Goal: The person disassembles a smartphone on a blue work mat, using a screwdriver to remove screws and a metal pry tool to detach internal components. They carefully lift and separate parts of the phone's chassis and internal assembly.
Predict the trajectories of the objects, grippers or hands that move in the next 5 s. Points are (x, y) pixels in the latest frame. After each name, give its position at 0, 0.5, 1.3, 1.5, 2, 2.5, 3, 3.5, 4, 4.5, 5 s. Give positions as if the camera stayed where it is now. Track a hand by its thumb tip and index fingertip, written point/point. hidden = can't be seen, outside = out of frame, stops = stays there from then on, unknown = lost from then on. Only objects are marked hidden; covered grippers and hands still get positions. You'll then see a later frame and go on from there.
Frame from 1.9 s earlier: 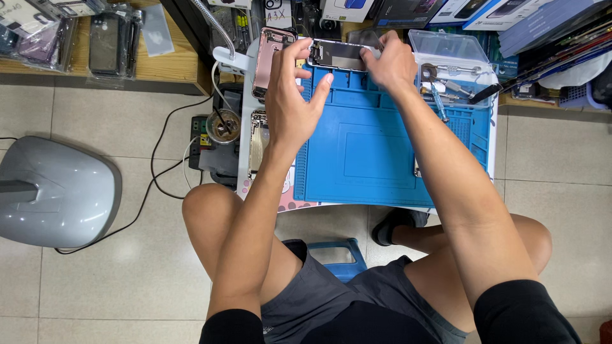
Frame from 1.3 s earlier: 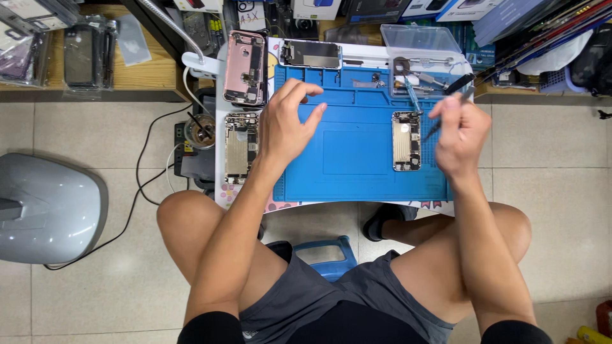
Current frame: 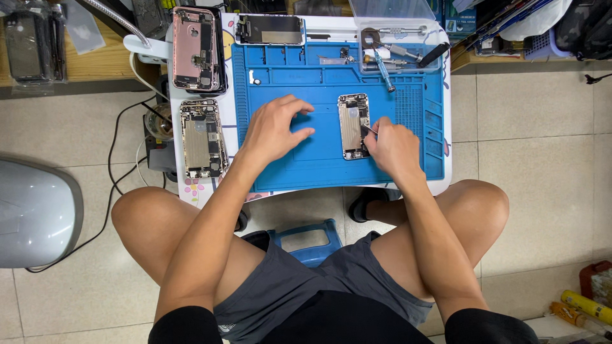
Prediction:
open phone chassis: (355, 126) (318, 140) (318, 145) (318, 147) (318, 147) (319, 147) (319, 147) (320, 145) (322, 148) stops
metal tweezers: (369, 130) (330, 145) (354, 106) (359, 93) (360, 95) (361, 93) (351, 85) stops
blue screwdriver: (382, 70) (382, 70) (382, 70) (382, 70) (382, 70) (382, 70) (382, 71) (389, 61) (385, 110) (364, 116) (357, 119)
left hand: (308, 131)/(312, 112) (305, 148)/(311, 114) (311, 164)/(318, 114) (312, 162)/(318, 117) (313, 145)/(317, 117) (316, 144)/(318, 117) (325, 146)/(328, 120) (325, 147)/(326, 124) (326, 148)/(329, 127) (329, 151)/(332, 128) (337, 163)/(333, 130)
right hand: (372, 136)/(377, 137) (340, 148)/(344, 148) (375, 113)/(364, 107) (374, 111)/(366, 105) (370, 115)/(365, 110) (369, 117)/(365, 110) (376, 84)/(388, 66) (392, 66)/(393, 56) (377, 108)/(383, 108) (358, 112)/(367, 108) (350, 115)/(359, 115)

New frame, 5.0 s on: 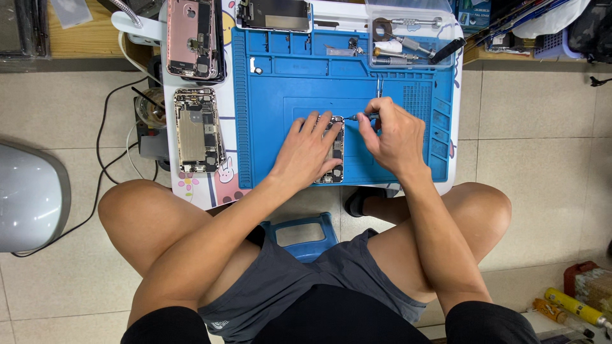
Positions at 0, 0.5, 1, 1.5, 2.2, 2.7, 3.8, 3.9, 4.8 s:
blue screwdriver: (365, 118) (363, 117) (357, 115) (350, 114) (350, 115) (354, 114) (354, 118) (355, 118) (356, 113)
right hand: (358, 113)/(368, 113) (356, 114)/(365, 112) (353, 104)/(361, 112) (352, 114)/(346, 106) (354, 116)/(344, 106) (353, 113)/(346, 101) (354, 121)/(350, 116) (354, 121)/(351, 115) (352, 118)/(352, 105)

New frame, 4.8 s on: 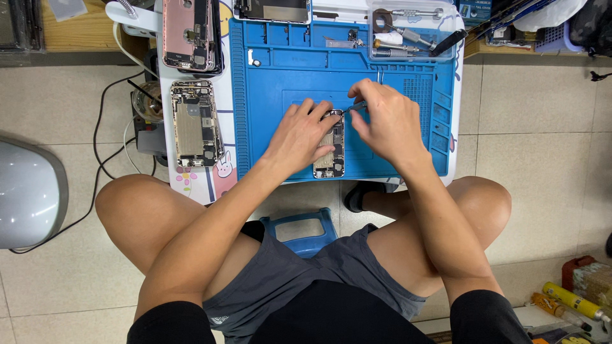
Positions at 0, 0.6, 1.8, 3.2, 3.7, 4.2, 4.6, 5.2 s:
blue screwdriver: (357, 106) (422, 45) (386, 51) stops
gray screwdriver: (414, 36) hidden hidden (381, 119) (365, 111) (362, 109) stops
left hand: (331, 148)/(335, 120) (344, 146)/(339, 112) (341, 144)/(336, 111) (336, 147)/(338, 113) stops
right hand: (352, 111)/(352, 97) (421, 46)/(420, 33) (403, 42)/(405, 44) (382, 112)/(384, 114) (363, 107)/(367, 109) (360, 102)/(365, 106) (360, 103)/(364, 107) (358, 102)/(359, 96)

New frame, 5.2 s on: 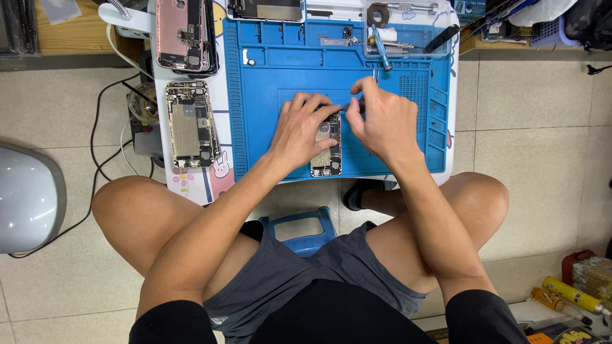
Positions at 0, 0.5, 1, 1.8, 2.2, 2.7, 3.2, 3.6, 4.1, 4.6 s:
right hand: (354, 99)/(355, 94) (348, 101)/(346, 97) (348, 90)/(354, 94) (351, 95)/(345, 95) (356, 102)/(346, 98) (351, 97)/(345, 96) (346, 98)/(349, 95) (351, 110)/(350, 100) (348, 110)/(348, 100) (345, 114)/(351, 101)

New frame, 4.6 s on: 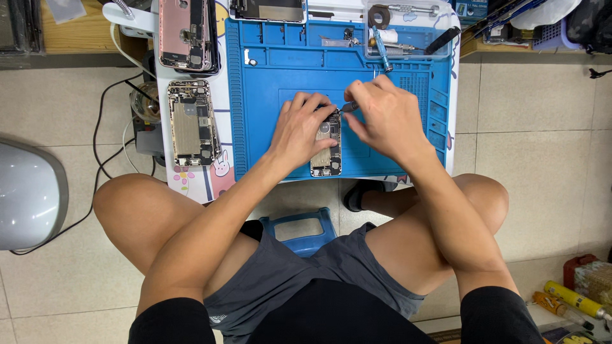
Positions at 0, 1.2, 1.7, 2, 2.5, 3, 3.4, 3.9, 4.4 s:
right hand: (346, 114)/(352, 101) (344, 97)/(372, 105) (351, 104)/(354, 100) (338, 102)/(350, 101) (346, 104)/(340, 98) (353, 108)/(342, 98) (352, 111)/(347, 99) (346, 107)/(347, 97) (347, 106)/(347, 99)

